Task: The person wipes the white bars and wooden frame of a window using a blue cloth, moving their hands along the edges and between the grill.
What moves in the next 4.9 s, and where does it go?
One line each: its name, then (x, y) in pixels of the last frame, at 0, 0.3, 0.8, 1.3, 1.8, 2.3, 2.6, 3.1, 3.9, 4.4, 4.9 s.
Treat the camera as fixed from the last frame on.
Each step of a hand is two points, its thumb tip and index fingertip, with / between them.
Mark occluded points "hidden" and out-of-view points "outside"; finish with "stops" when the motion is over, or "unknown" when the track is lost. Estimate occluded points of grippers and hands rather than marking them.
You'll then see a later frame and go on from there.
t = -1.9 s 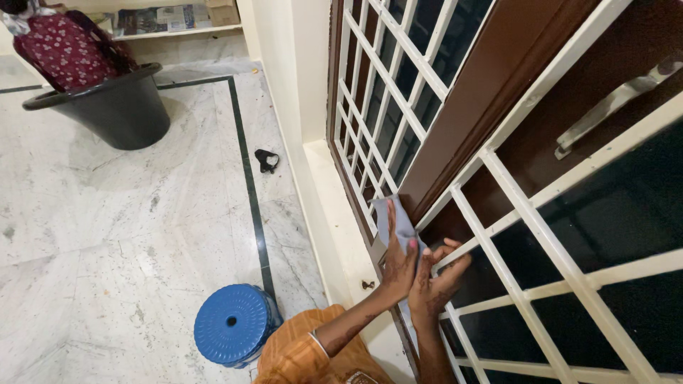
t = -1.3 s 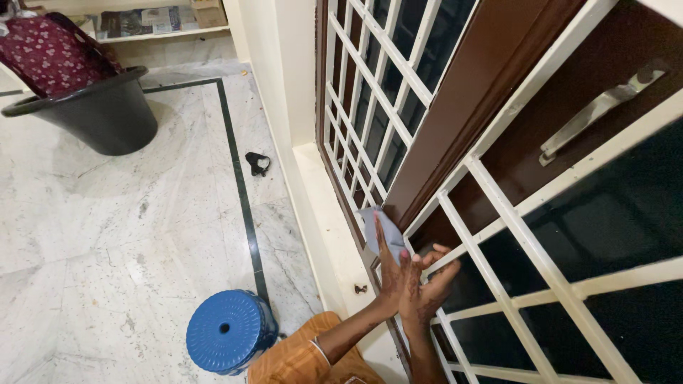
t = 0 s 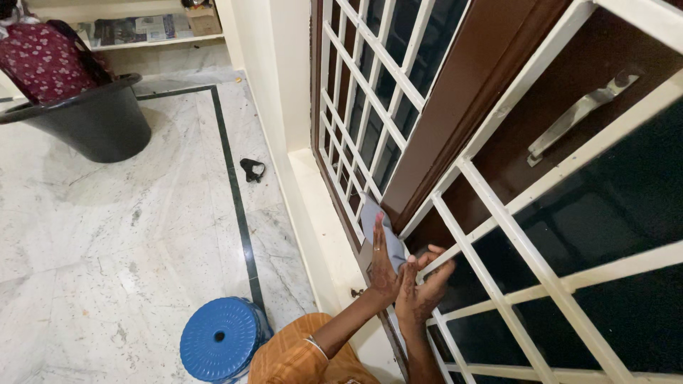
light blue cloth: (383, 230) (380, 254) (381, 256) (383, 234) (387, 235) (390, 248) (388, 228) (387, 234) (383, 232) (391, 229) (386, 240)
left hand: (409, 258)/(378, 220) (394, 269)/(367, 229) (394, 278)/(376, 244) (401, 261)/(376, 218) (414, 259)/(390, 228) (404, 276)/(384, 237) (409, 260)/(399, 227) (404, 261)/(399, 229) (398, 257)/(398, 230) (406, 257)/(404, 224) (400, 264)/(397, 236)

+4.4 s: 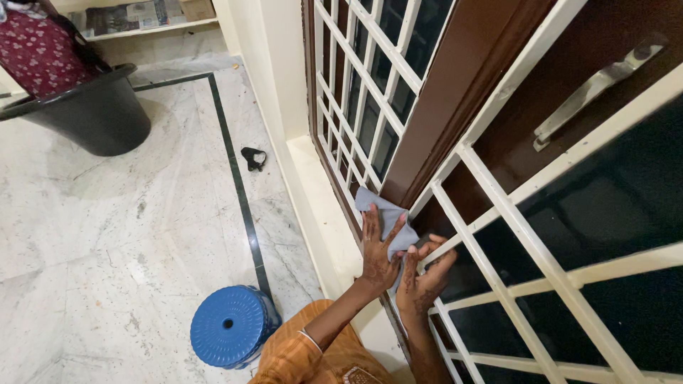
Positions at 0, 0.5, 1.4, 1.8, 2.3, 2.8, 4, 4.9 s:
light blue cloth: (388, 222) (384, 233) (386, 232) (378, 237) (384, 233) (380, 237) stops
left hand: (404, 251)/(401, 217) (399, 257)/(395, 228) (389, 242)/(377, 210) (383, 247)/(364, 219) (392, 241)/(371, 207) (402, 240)/(366, 197) (373, 231)/(369, 205) (379, 238)/(358, 213)

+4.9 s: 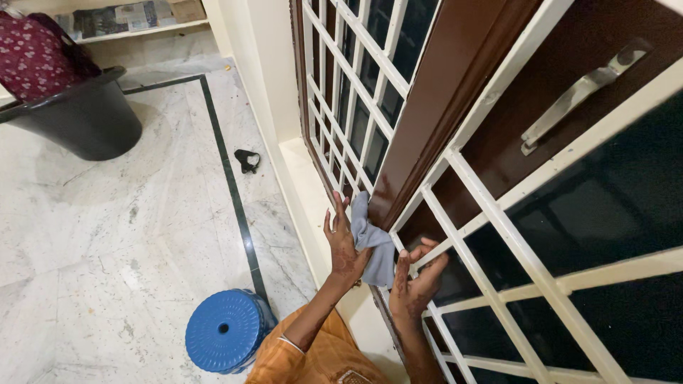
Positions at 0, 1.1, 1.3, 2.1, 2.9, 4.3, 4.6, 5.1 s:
light blue cloth: (371, 239) (398, 192) (402, 192) (391, 216) (386, 227) (381, 208) (385, 205) (392, 197)
left hand: (374, 241)/(351, 215) (409, 186)/(370, 178) (414, 183)/(370, 185) (384, 227)/(374, 195) (382, 234)/(373, 215) (379, 224)/(373, 186) (399, 224)/(382, 195) (414, 217)/(398, 187)

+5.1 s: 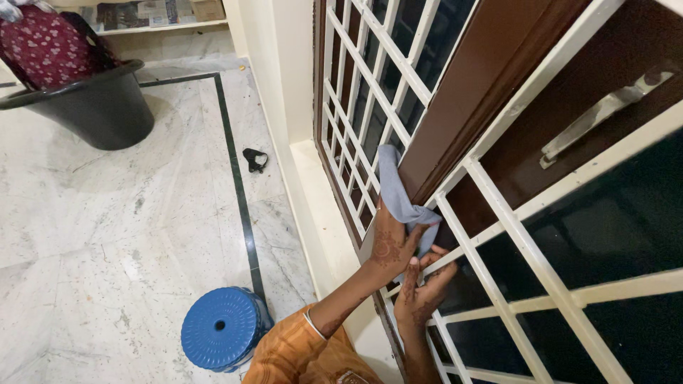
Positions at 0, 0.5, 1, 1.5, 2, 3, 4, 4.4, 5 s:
light blue cloth: (404, 203) (414, 200) (406, 206) (398, 221) (375, 249) (374, 235) (368, 194) (381, 214) (391, 230)
left hand: (425, 224)/(411, 194) (446, 213)/(411, 156) (434, 219)/(409, 173) (423, 235)/(403, 199) (386, 256)/(386, 264) (388, 246)/(386, 245) (383, 199)/(361, 173) (403, 227)/(379, 180) (407, 249)/(392, 185)
right hand: (412, 257)/(435, 249) (411, 256)/(434, 249) (411, 256)/(435, 248) (412, 257)/(435, 249) (411, 256)/(436, 248) (414, 256)/(439, 248) (425, 292)/(452, 282) (396, 286)/(423, 255) (402, 291)/(419, 258)

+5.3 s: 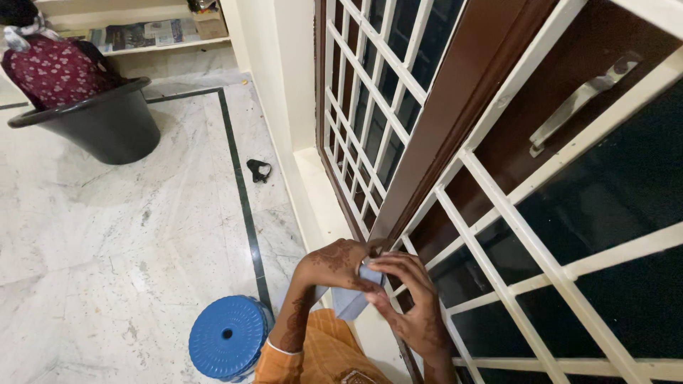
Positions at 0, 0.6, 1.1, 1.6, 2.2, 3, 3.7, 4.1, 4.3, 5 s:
light blue cloth: (353, 294) (343, 325) (374, 294) (384, 249) (349, 225) (375, 235) (319, 285) (321, 275) (319, 278) (320, 287)
left hand: (376, 293)/(386, 239) (371, 316)/(376, 300) (376, 313)/(373, 290) (389, 264)/(374, 223) (366, 250)/(350, 215) (390, 261)/(391, 238) (284, 220)/(330, 206) (300, 224)/(340, 225) (299, 223)/(336, 228) (319, 242)/(332, 282)
right hand: (368, 292)/(376, 263) (347, 330)/(344, 271) (356, 322)/(350, 279) (386, 290)/(394, 279) (344, 286)/(367, 275) (388, 277)/(404, 282) (360, 266)/(345, 256) (364, 268)/(347, 262) (356, 277)/(342, 265) (362, 279)/(349, 270)

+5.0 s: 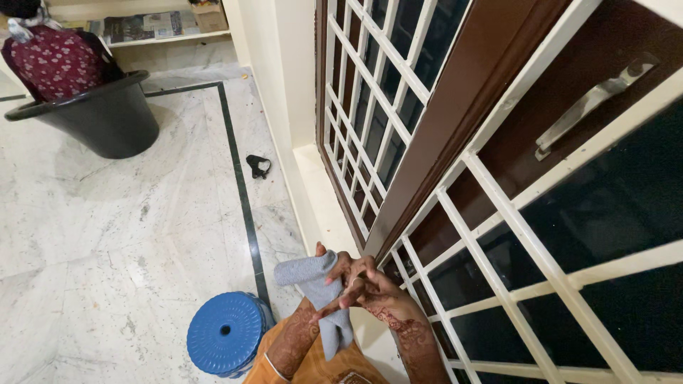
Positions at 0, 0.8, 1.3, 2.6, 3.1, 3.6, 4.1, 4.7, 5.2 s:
light blue cloth: (320, 289) (338, 310) (338, 303) (333, 312) (334, 298) (339, 298) (345, 298) (364, 259) (389, 242)
left hand: (320, 242)/(332, 283) (367, 251)/(401, 267) (361, 262)/(356, 259) (357, 266)/(373, 275) (343, 251)/(369, 262) (347, 249)/(378, 261) (348, 238)/(379, 251) (345, 208)/(369, 198) (358, 206)/(379, 201)
right hand: (362, 280)/(350, 271) (412, 329)/(411, 319) (414, 325)/(408, 321) (371, 316)/(376, 308) (383, 290)/(384, 284) (376, 299)/(382, 274) (378, 271)/(375, 260) (368, 275)/(383, 248) (408, 263)/(416, 241)

